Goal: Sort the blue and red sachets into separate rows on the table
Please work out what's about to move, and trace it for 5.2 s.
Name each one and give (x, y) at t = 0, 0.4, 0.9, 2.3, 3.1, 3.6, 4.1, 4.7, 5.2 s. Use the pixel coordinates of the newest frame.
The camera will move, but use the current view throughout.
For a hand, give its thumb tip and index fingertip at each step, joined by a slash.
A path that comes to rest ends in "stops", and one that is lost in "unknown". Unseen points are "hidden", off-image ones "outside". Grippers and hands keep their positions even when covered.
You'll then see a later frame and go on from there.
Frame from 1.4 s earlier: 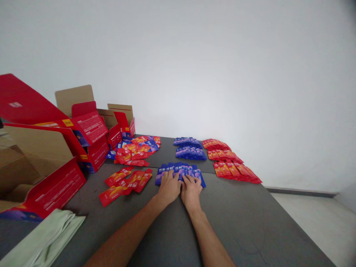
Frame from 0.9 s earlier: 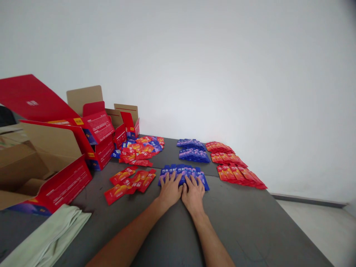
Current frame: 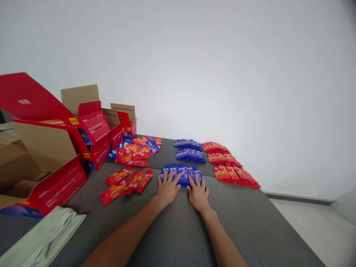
row of blue sachets: (181, 175) (186, 173) (194, 170) stops
red sachet: (144, 182) (144, 182) (144, 182) (144, 182) (148, 180) (165, 186) (167, 188) (171, 200) (171, 197)
red sachet: (136, 180) (136, 180) (136, 180) (136, 180) (138, 180) (149, 187) (162, 195) (151, 200) (156, 198)
red sachet: (128, 186) (128, 186) (128, 186) (128, 186) (132, 191) hidden hidden (149, 204) (150, 199)
right hand: (190, 187)/(190, 175) (194, 184)/(194, 173) (202, 180)/(202, 169) (195, 178)/(197, 167) (168, 192)/(167, 181) (168, 193)/(166, 186) (169, 190)/(175, 179) (175, 194)/(176, 182) (160, 197)/(159, 198)

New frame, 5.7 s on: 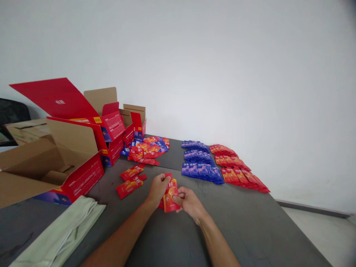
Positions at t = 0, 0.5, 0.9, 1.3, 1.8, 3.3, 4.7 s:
red sachet: (171, 196) (183, 195) (183, 194) (183, 191) (183, 191) (178, 193) (175, 186)
red sachet: (165, 193) (166, 195) (168, 196) (167, 195) (176, 191) (174, 195) (167, 184)
red sachet: (130, 187) (130, 187) (130, 187) (130, 187) (130, 187) (130, 187) (149, 188)
left hand: (171, 177)/(170, 182) (166, 188)/(165, 180) (171, 187)/(171, 185) (171, 177)/(169, 183) (172, 189)/(172, 180) (169, 191)/(173, 191) (152, 182)/(151, 182)
right hand: (173, 196)/(174, 197) (187, 194)/(185, 187) (187, 190)/(185, 187) (174, 191)/(174, 197) (185, 187)/(182, 189) (178, 204)/(178, 190) (161, 190)/(158, 184)

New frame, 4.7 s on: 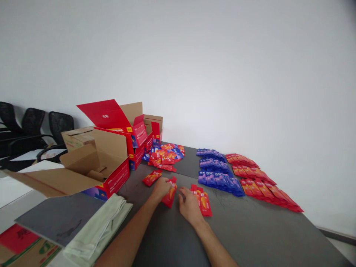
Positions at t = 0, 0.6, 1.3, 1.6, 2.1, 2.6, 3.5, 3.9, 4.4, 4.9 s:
red sachet: (170, 193) (185, 198) (183, 203) (186, 198) (183, 189) (182, 192) (184, 195) (188, 197) (192, 199) (185, 195)
left hand: (172, 187)/(171, 187) (185, 182)/(184, 187) (185, 184)/(182, 189) (187, 184)/(187, 189) (183, 180)/(184, 185) (182, 179)/(183, 184) (184, 189)/(182, 183) (187, 196)/(189, 186) (188, 196)/(192, 194) (178, 188)/(180, 184)
right hand: (181, 195)/(178, 190) (187, 191)/(187, 195) (189, 189)/(187, 197) (189, 188)/(190, 198) (183, 196)/(184, 200) (182, 201)/(184, 203) unknown

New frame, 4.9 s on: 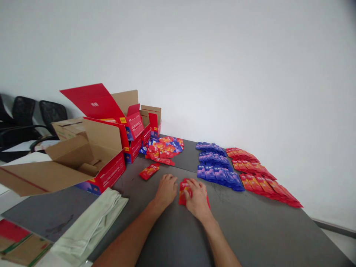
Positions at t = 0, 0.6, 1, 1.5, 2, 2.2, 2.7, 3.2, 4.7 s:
red sachet: (149, 172) (155, 174) (165, 178) (180, 184) (182, 186) (181, 189) (176, 189) (178, 182) (182, 192)
left hand: (176, 183)/(179, 179) (162, 177)/(163, 174) (166, 181)/(165, 177) (180, 178)/(179, 178) (182, 178)/(180, 181) (181, 177)/(181, 180) (175, 172)/(173, 180) (179, 179)/(178, 175) (186, 194)/(187, 185)
right hand: (188, 191)/(187, 181) (179, 192)/(176, 184) (184, 191)/(180, 185) (187, 185)/(185, 187) (188, 185)/(187, 191) (186, 186)/(186, 193) (178, 197)/(182, 205) (189, 187)/(185, 188) unknown

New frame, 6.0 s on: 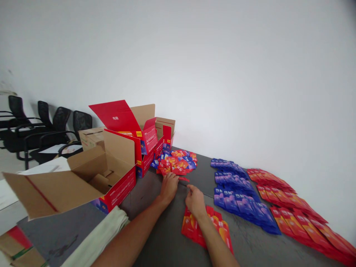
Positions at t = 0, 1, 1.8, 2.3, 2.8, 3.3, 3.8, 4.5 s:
red sachet: (179, 179) (193, 232) (189, 217) (183, 215) (185, 215) (186, 217) (188, 219) (183, 222)
left hand: (178, 179)/(181, 179) (195, 207)/(192, 216) (187, 198)/(188, 201) (181, 206)/(183, 202) (186, 228)/(188, 219) (189, 236)/(193, 215) (189, 245)/(192, 225) (182, 199)/(183, 192)
right hand: (191, 192)/(187, 185) (202, 210)/(200, 216) (198, 213)/(195, 217) (199, 238)/(199, 212) (196, 246)/(198, 216) (197, 248)/(197, 216) (198, 252)/(199, 218) (188, 198)/(184, 190)

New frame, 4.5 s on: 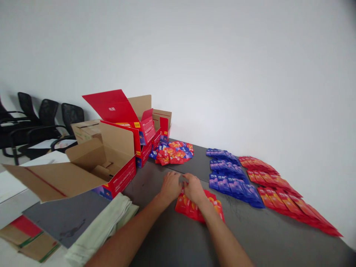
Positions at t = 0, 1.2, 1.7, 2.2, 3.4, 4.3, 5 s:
bunch of red sachets: (165, 157) (169, 162) (161, 179) (161, 182) stops
red sachet: hidden hidden hidden hidden (191, 191) (185, 194) (183, 199)
left hand: (181, 184)/(182, 178) (170, 170)/(172, 164) (160, 187)/(163, 184) (172, 182)/(170, 179) (188, 181)/(186, 178) (182, 192)/(183, 180) (191, 210)/(192, 195)
right hand: (186, 182)/(182, 177) (173, 174)/(171, 164) (172, 194)/(163, 178) (186, 199)/(179, 183) (205, 198)/(197, 192) (196, 198)/(191, 193) (197, 216)/(198, 201)

